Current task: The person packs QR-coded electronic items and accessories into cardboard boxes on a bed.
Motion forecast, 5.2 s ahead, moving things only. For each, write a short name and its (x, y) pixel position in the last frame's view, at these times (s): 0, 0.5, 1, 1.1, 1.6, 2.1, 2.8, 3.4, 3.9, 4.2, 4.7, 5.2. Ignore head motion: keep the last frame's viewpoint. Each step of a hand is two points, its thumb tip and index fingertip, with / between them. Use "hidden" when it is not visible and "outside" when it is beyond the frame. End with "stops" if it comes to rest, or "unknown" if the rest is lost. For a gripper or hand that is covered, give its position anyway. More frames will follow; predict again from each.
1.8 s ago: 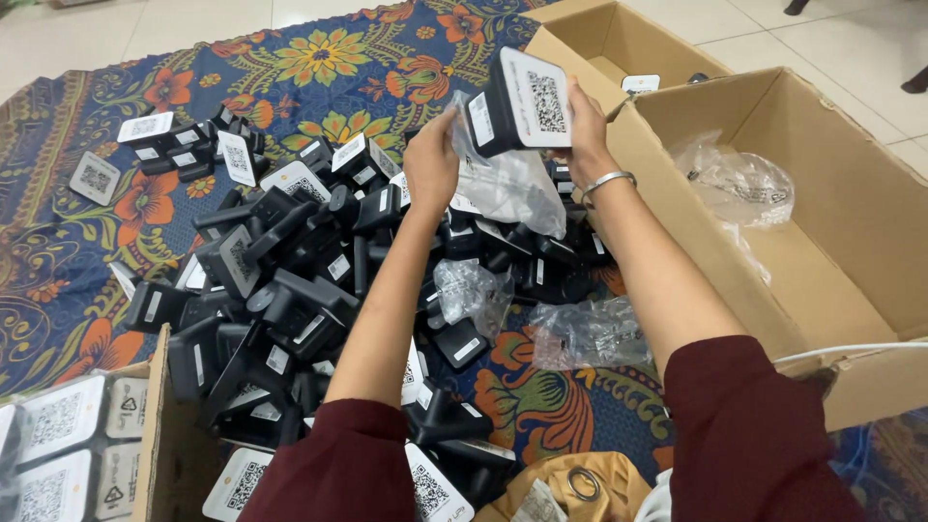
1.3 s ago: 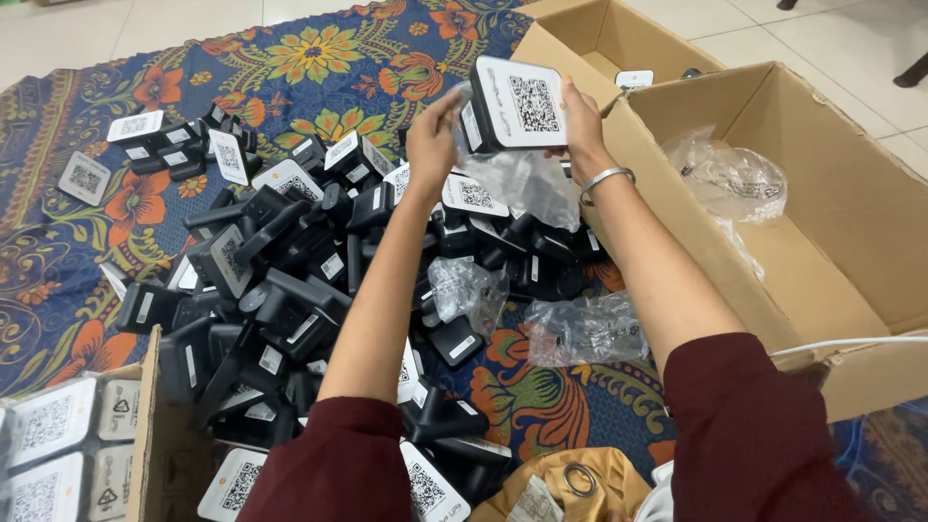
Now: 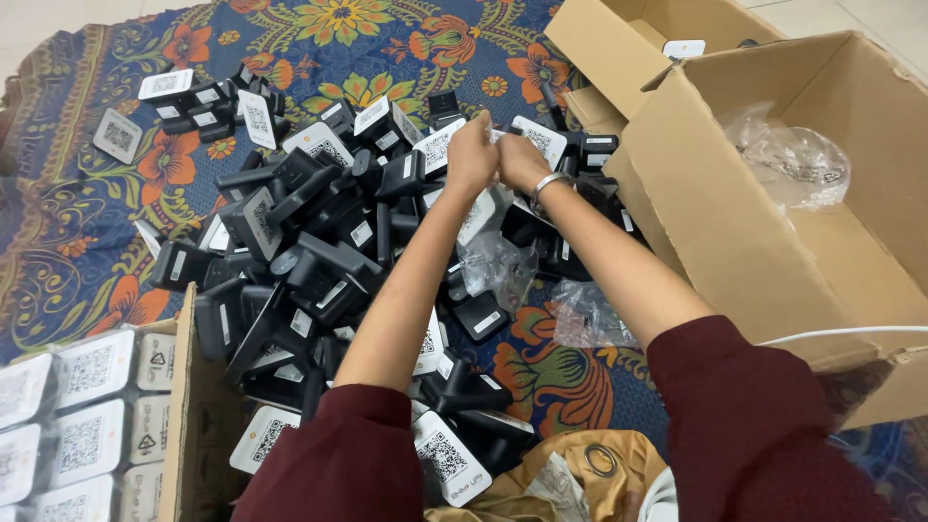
black QR code stand with white face: (477, 215) (444, 242) (455, 234) (459, 236) (460, 228) (499, 206) (457, 148) (459, 162) (134, 281) outside (97, 363) (102, 402)
clear plastic bag: (480, 218) (451, 228) (462, 218) (463, 220) (463, 215) (503, 194) (466, 154) (463, 166) (139, 279) outside (98, 362) (105, 399)
left hand: (487, 138)/(488, 110) (429, 173)/(425, 166) (425, 167)/(431, 173) (437, 164)/(441, 173) (449, 153)/(452, 136) (500, 142)/(491, 172) (414, 113)/(427, 142) (418, 129)/(430, 153) (184, 288)/(216, 273) outside/(5, 385) (74, 331)/(79, 347) (97, 320)/(79, 310)
right hand: (494, 167)/(496, 170) (494, 213)/(470, 202) (472, 211)/(496, 182) (459, 222)/(490, 190) (475, 165)/(475, 159) (515, 120)/(516, 108) (491, 80)/(465, 113) (486, 97)/(474, 122) (290, 183)/(313, 190) (172, 347)/(161, 291) (194, 366)/(159, 330) (258, 325)/(229, 295)

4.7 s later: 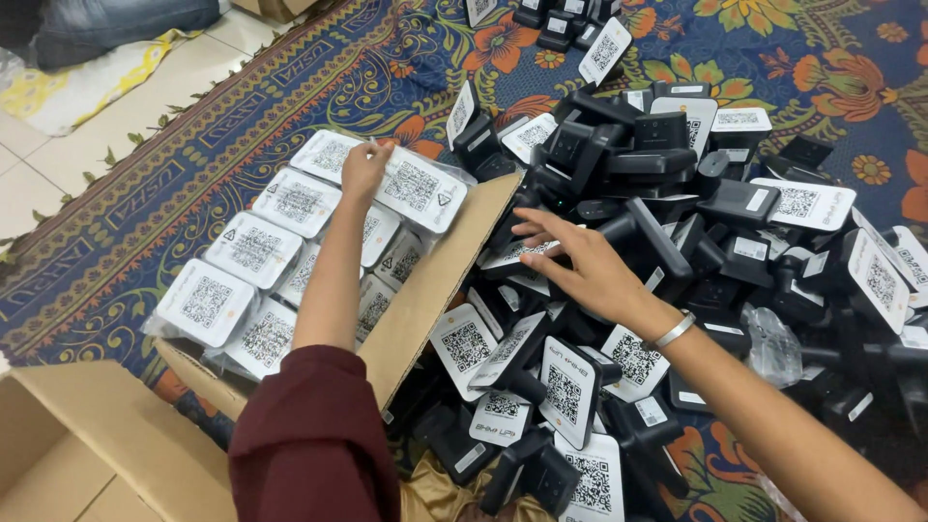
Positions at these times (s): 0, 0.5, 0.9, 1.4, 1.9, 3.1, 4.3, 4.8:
black QR code stand with white face: (416, 187) (429, 237) stops
clear plastic bag: (418, 187) (433, 237) stops
clear plastic bag: (773, 345) (773, 345) (773, 345) (700, 336) (843, 277) (869, 302) outside outside
left hand: (392, 144)/(381, 157) (418, 150)/(413, 133) (879, 158)/(882, 148) (694, 336)/(720, 329) (772, 248)/(778, 234) (770, 222)/(760, 230) (766, 284)/(755, 290) (816, 273)/(805, 276)
right hand: (526, 258)/(517, 208) (597, 263)/(590, 219) (915, 208)/outside (890, 382)/(922, 386) (913, 379)/(900, 346) outside/(924, 293) outside outside

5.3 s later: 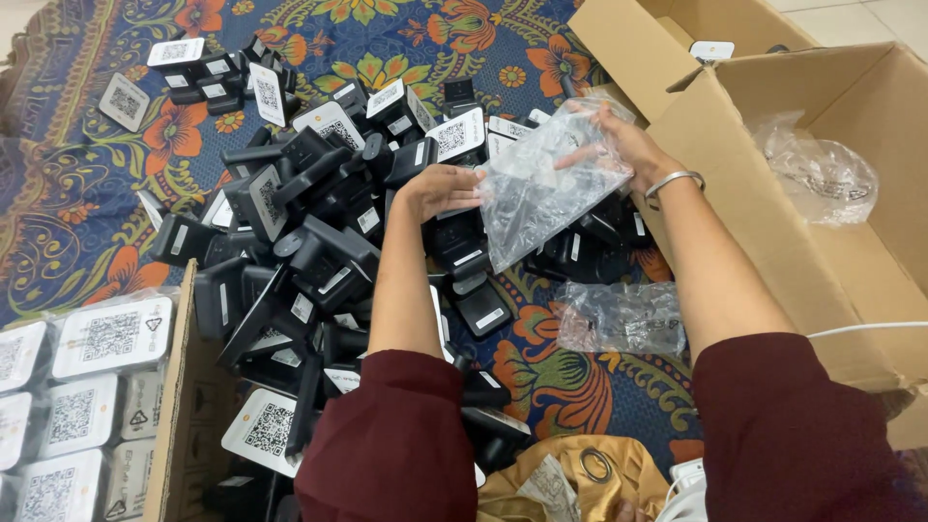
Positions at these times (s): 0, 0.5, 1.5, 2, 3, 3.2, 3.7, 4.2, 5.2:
clear plastic bag: (551, 181) (551, 180) (506, 227) (464, 182) (461, 187) (463, 189) (474, 197) (503, 175) (495, 212)
black QR code stand with white face: (483, 307) (483, 307) (483, 307) (483, 307) (514, 303) (516, 315) (512, 274) (635, 72) (521, 205)
left hand: (479, 178)/(482, 179) (473, 186)/(476, 182) (532, 144)/(515, 163) (424, 132)/(424, 121) (432, 153)/(432, 141) (434, 152)/(445, 137) (446, 153)/(461, 130) (499, 140)/(502, 120) (530, 158)/(540, 135)
right hand: (602, 103)/(566, 112) (605, 100)/(566, 110) (533, 117)/(505, 150) (572, 136)/(559, 147) (543, 328)/(532, 281) (554, 337)/(522, 296) (518, 244)/(534, 241) (700, 78)/(656, 81) (529, 180)/(531, 191)

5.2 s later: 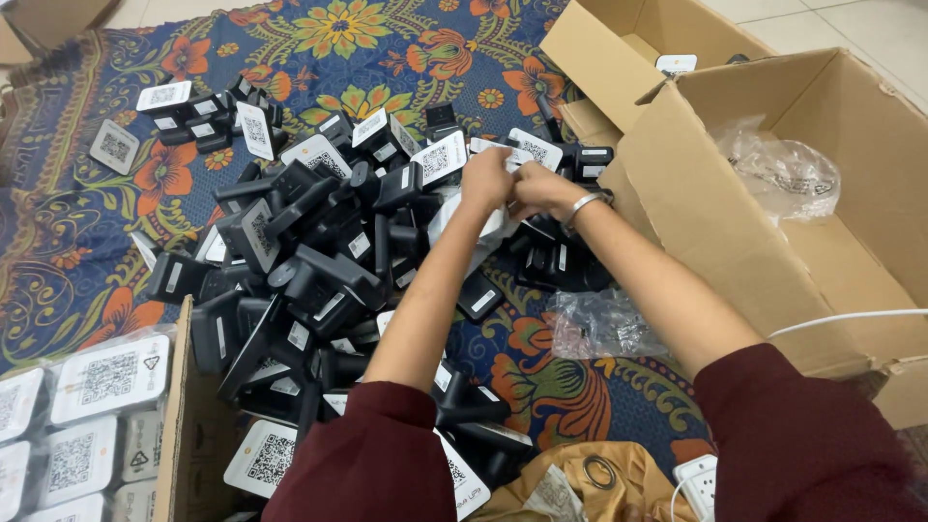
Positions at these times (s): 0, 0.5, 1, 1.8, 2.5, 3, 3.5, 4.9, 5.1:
clear plastic bag: (471, 225) (522, 291) (516, 312) (511, 306) (512, 320) (517, 305) (223, 279) (124, 501) (124, 501)
black QR code stand with white face: (486, 218) (520, 296) (516, 327) (514, 322) (509, 324) (514, 299) (215, 274) (124, 501) (124, 501)
left hand: (500, 172)/(507, 150) (529, 225)/(522, 225) (504, 261)/(503, 256) (495, 282)/(491, 279) (523, 296)/(510, 284) (500, 268)/(494, 274) (170, 247)/(207, 253) (382, 234)/(379, 219) (518, 271)/(518, 257)
right hand: (500, 192)/(504, 202) (523, 274)/(514, 254) (561, 300)/(537, 289) (538, 288)/(529, 283) (514, 282)/(513, 285) (487, 209)/(489, 212) (284, 295)/(269, 218) (367, 200)/(372, 198) (509, 163)/(512, 163)

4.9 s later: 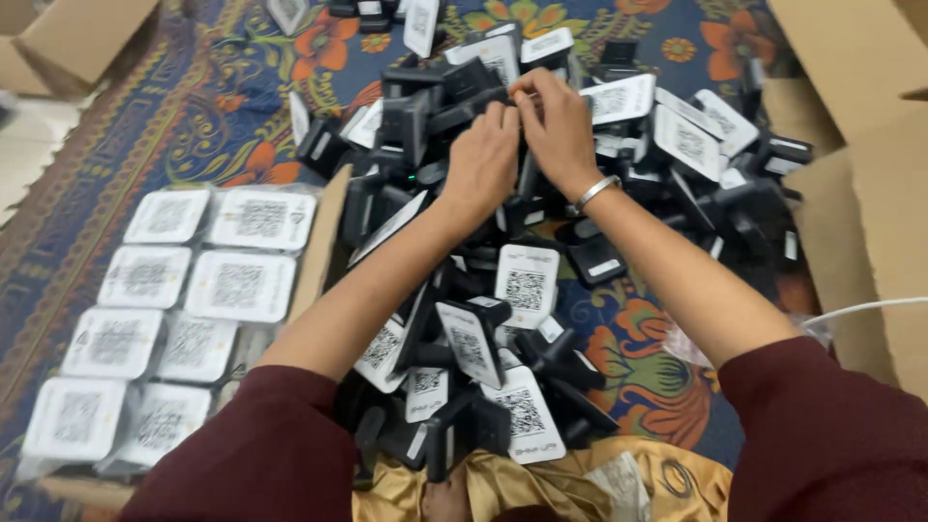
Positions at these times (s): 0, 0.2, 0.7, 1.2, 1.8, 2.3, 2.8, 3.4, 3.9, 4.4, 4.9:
clear plastic bag: (693, 345) (693, 345) (691, 333) (657, 285) (585, 150) (602, 152) (633, 156) (614, 127) (635, 183) (606, 183) (593, 173)
left hand: (508, 143)/(510, 126) (628, 225)/(634, 211) (644, 319)/(642, 314) (659, 225)/(676, 222) (531, 100)/(517, 93) (537, 94)/(543, 120) (590, 128)/(581, 100) (552, 108)/(533, 66) (644, 102)/(652, 59) (622, 112)/(633, 98) (581, 136)/(594, 134)
right hand: (511, 98)/(515, 97) (673, 97)/(675, 99) (810, 179)/(821, 181) (775, 151)/(779, 165) (695, 127)/(669, 168) (681, 133)/(671, 143) (723, 137)/(718, 157) (773, 119)/(754, 150) (675, 141)/(654, 124) (687, 115)/(657, 149) (579, 283)/(605, 249)

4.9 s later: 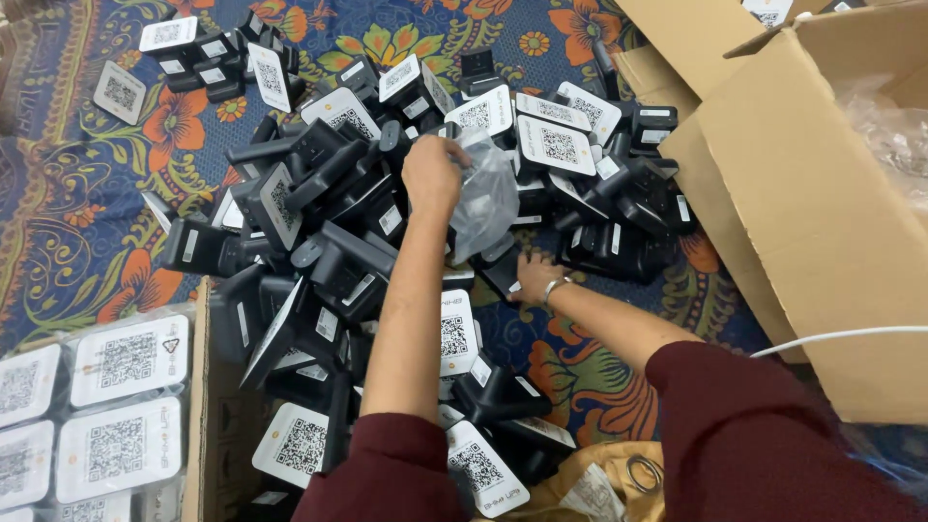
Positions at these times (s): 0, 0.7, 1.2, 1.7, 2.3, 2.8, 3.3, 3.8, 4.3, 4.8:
clear plastic bag: (483, 196) (481, 181) (485, 192) (473, 169) (562, 215) (512, 247) (538, 260) (538, 305) (536, 297) (528, 290)
black QR code stand with white face: (503, 273) (498, 266) (532, 298) (564, 189) (593, 106) (566, 199) (527, 273) (538, 332) (537, 341) (535, 332)
left hand: (453, 168)/(466, 163) (433, 168)/(445, 158) (444, 156)/(455, 145) (437, 140)/(446, 128) (521, 135)/(527, 110) (503, 171)/(519, 142) (567, 195)/(567, 171) (553, 224)/(552, 220) (502, 235)/(499, 230) (486, 289)/(486, 266)
right hand: (507, 301)/(524, 259) (502, 298)/(525, 239) (546, 301)/(545, 289) (609, 135)/(603, 137) (648, 88)/(619, 104) (575, 168)/(575, 171) (553, 219)/(544, 213) (531, 275)/(517, 268) (599, 275)/(592, 263) (567, 291)/(559, 258)

